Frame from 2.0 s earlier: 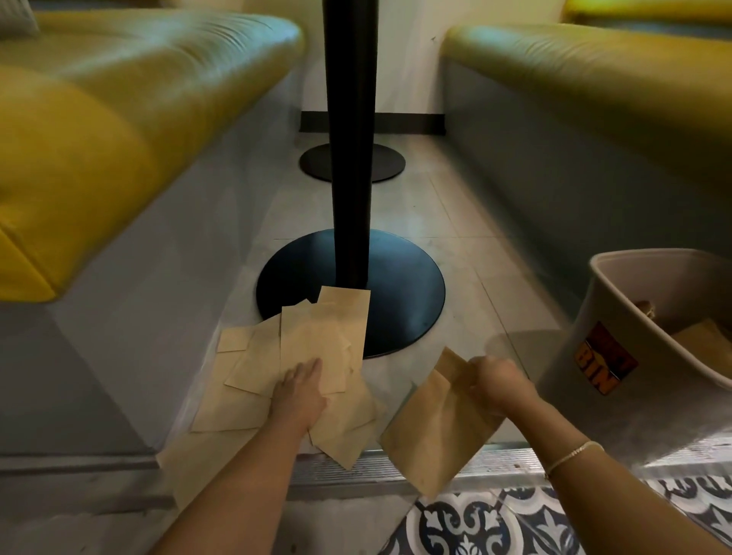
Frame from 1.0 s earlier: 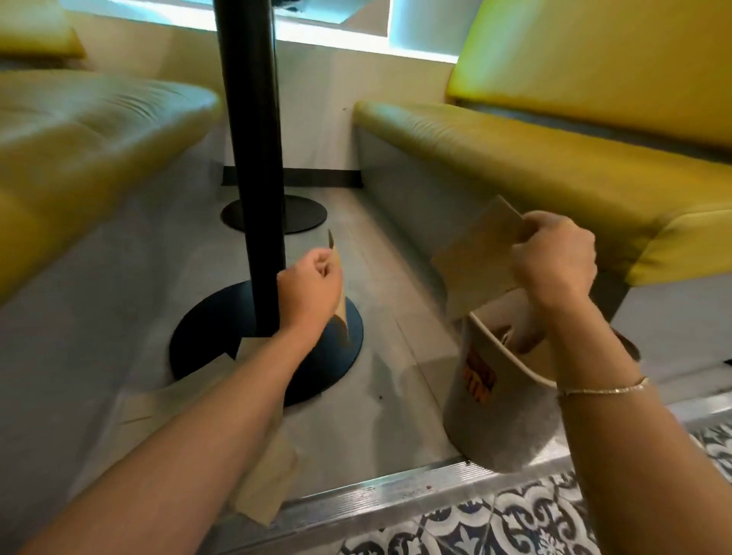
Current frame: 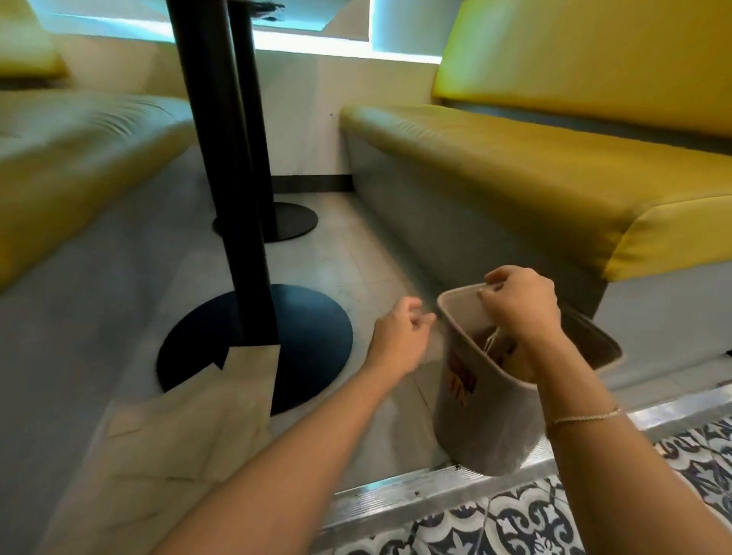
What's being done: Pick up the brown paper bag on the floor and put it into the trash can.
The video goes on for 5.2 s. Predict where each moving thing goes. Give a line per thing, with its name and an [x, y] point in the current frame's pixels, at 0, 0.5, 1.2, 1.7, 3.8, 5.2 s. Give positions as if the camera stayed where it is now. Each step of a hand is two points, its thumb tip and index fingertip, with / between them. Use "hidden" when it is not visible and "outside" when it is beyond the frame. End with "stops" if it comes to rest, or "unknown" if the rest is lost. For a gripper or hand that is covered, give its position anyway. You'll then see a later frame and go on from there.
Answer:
brown paper bag: hidden [222, 421] [235, 401] [313, 368] [375, 305] hidden
brown paper bag: [117, 416] [117, 416] [117, 416] [117, 416] [213, 374] [466, 335]
left hand: [430, 311]/[420, 299] [250, 463]/[238, 443] [243, 383]/[243, 402] [258, 353]/[264, 354] [253, 400]/[268, 399] [403, 325]/[400, 310]
right hand: [483, 287]/[483, 274] [345, 388]/[346, 375] [326, 410]/[328, 391] [337, 378]/[356, 373] [409, 284]/[404, 272] [462, 281]/[480, 267]

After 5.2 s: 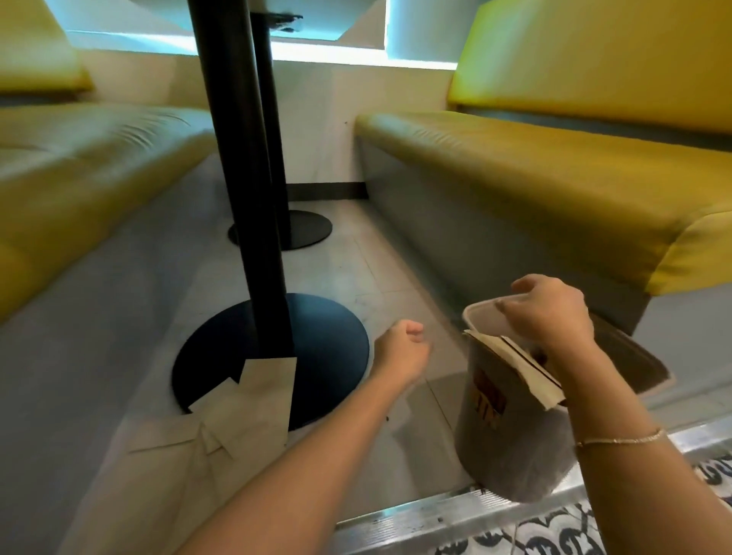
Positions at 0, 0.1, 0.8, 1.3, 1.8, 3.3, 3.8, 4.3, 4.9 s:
brown paper bag: [520, 366] [520, 368] [568, 376] hidden hidden hidden hidden hidden hidden
small brown paper bag: [229, 414] [229, 414] [229, 414] [229, 414] [226, 406] [359, 380] [528, 246] hidden hidden
brown paper bag: hidden hidden hidden hidden hidden [256, 431] [339, 277] [531, 293] [523, 364]
left hand: [428, 341]/[424, 325] [416, 345]/[414, 329] [440, 329]/[444, 322] [297, 428]/[295, 413] [245, 438]/[230, 418] [254, 425]/[245, 414] [311, 267]/[306, 265] [507, 259]/[509, 265] [338, 388]/[331, 380]
right hand: [493, 296]/[511, 280] [464, 323]/[498, 296] [572, 340]/[579, 343] [365, 370]/[362, 355] [329, 436]/[325, 420] [381, 374]/[392, 364] [564, 237]/[565, 221] [579, 280]/[608, 262] [429, 331]/[430, 317]

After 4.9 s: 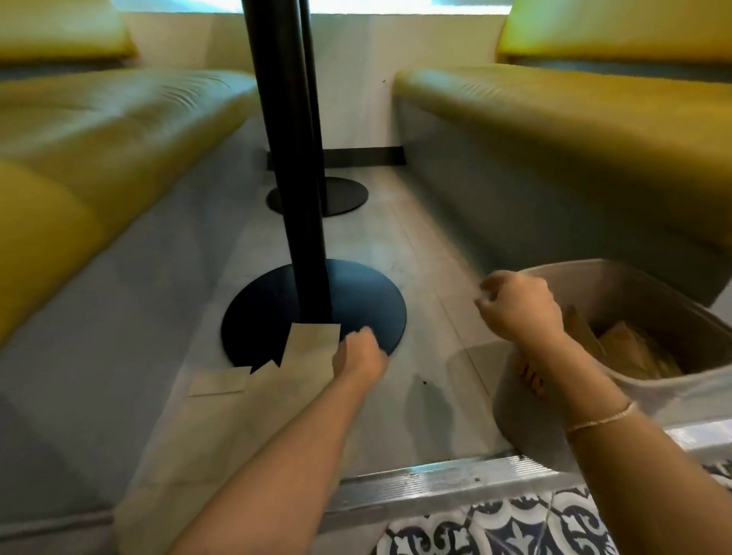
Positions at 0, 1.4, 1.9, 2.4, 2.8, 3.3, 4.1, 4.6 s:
brown paper bag: hidden [422, 346] [426, 354] [526, 234] [650, 287] hidden hidden hidden
brown paper bag: [309, 355] [309, 355] [314, 355] [350, 294] [529, 187] [641, 296] [587, 268] [617, 313]
left hand: [378, 349]/[372, 342] [304, 394]/[272, 387] [313, 386]/[283, 398] [343, 288]/[340, 284] [521, 151]/[528, 161] [645, 223]/[627, 234] [580, 238]/[578, 230] [535, 256]/[530, 255]
right hand: [477, 295]/[478, 281] [432, 318]/[425, 302] [443, 323]/[433, 306] [574, 199]/[556, 178] [705, 233]/[707, 239] [676, 240]/[692, 235] [565, 280]/[568, 259] [635, 302]/[645, 301]

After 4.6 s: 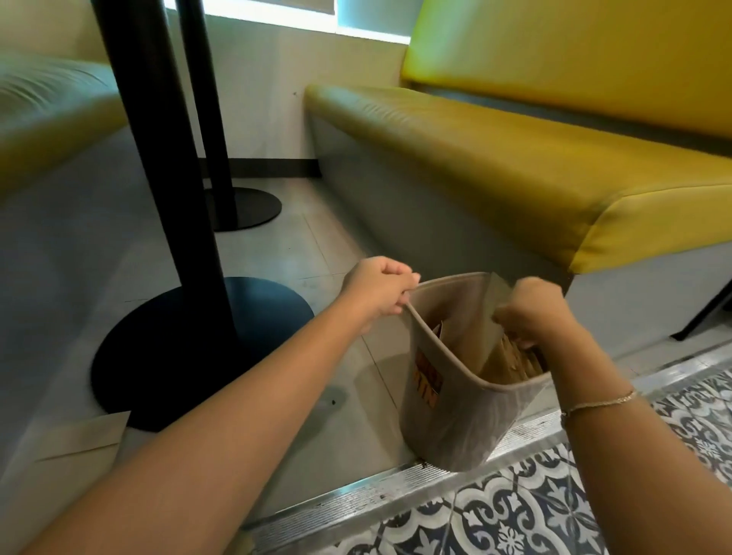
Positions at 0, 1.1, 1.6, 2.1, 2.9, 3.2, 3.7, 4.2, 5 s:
brown paper bag: hidden [171, 542] [209, 480] [447, 225] hidden hidden hidden hidden hidden
brown paper bag: hidden outside [107, 554] [289, 305] [320, 272] [282, 315] [256, 333] [251, 342] [495, 319]
brown paper bag: [69, 469] [69, 469] [69, 469] [69, 469] [69, 469] [69, 469] [54, 490] [74, 492] [349, 217]
left hand: [417, 274]/[412, 274] [109, 551]/[132, 477] [154, 515]/[153, 491] [231, 295]/[233, 297] [278, 285]/[274, 284] [225, 336]/[223, 333] [65, 517]/[26, 523] [53, 544]/outside [317, 211]/[304, 168]
right hand: [500, 312]/[509, 311] outside/[231, 493] [247, 464]/[264, 452] [501, 198]/[497, 184] [367, 260]/[395, 239] [335, 283]/[330, 276] [306, 288]/[302, 275] [302, 295]/[296, 282] [507, 273]/[520, 267]

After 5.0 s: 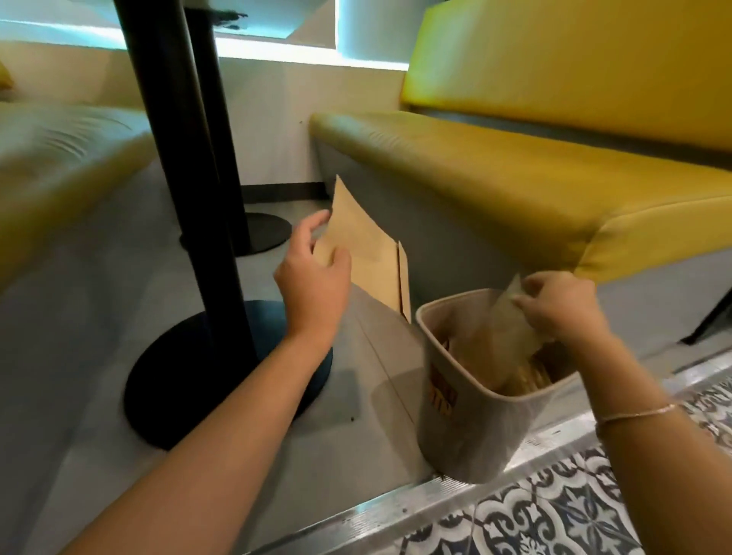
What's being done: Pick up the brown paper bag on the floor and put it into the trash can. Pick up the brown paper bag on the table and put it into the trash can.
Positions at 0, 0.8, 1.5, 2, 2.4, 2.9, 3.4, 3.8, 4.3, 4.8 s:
brown paper bag: hidden hidden outside outside outside outside outside outside outside [595, 46]
left hand: [337, 247]/[325, 210] [560, 268]/[528, 256] outside outside outside outside outside outside outside outside
right hand: [511, 292]/[522, 285] [631, 214]/[619, 217] outside outside outside outside outside outside outside/[604, 5] [570, 62]/[574, 94]

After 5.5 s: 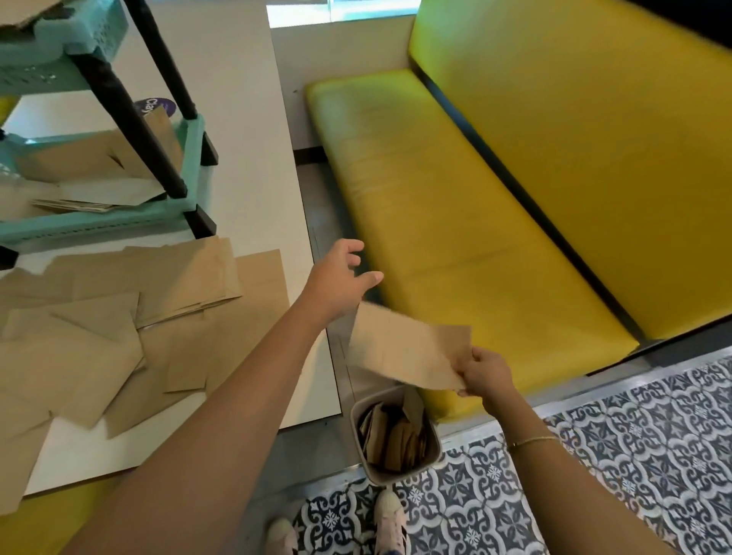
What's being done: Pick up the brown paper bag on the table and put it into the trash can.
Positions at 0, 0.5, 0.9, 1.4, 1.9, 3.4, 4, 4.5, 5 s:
brown paper bag: [409, 348] [406, 418] [390, 431] hidden hidden hidden hidden hidden hidden
brown paper bag: [254, 315] [254, 315] [254, 315] [249, 319] [285, 318] [438, 323] [408, 437] hidden hidden
small brown paper bag: [189, 357] [189, 357] [189, 357] [214, 373] [242, 367] [378, 349] [357, 315] [395, 354] [414, 426]
left hand: [382, 269]/[365, 242] [366, 279]/[359, 259] [348, 272]/[342, 259] [222, 310]/[222, 299] [250, 311]/[252, 300] [368, 322]/[376, 287] [334, 305]/[341, 292] [370, 335]/[383, 326] [350, 324]/[351, 306]
right hand: [459, 364]/[452, 359] [414, 392]/[435, 385] [373, 313]/[377, 309] [251, 351]/[289, 314] [314, 318]/[330, 330] [477, 356]/[476, 356] [423, 404]/[429, 399] [429, 350]/[428, 343] [421, 411]/[432, 402]

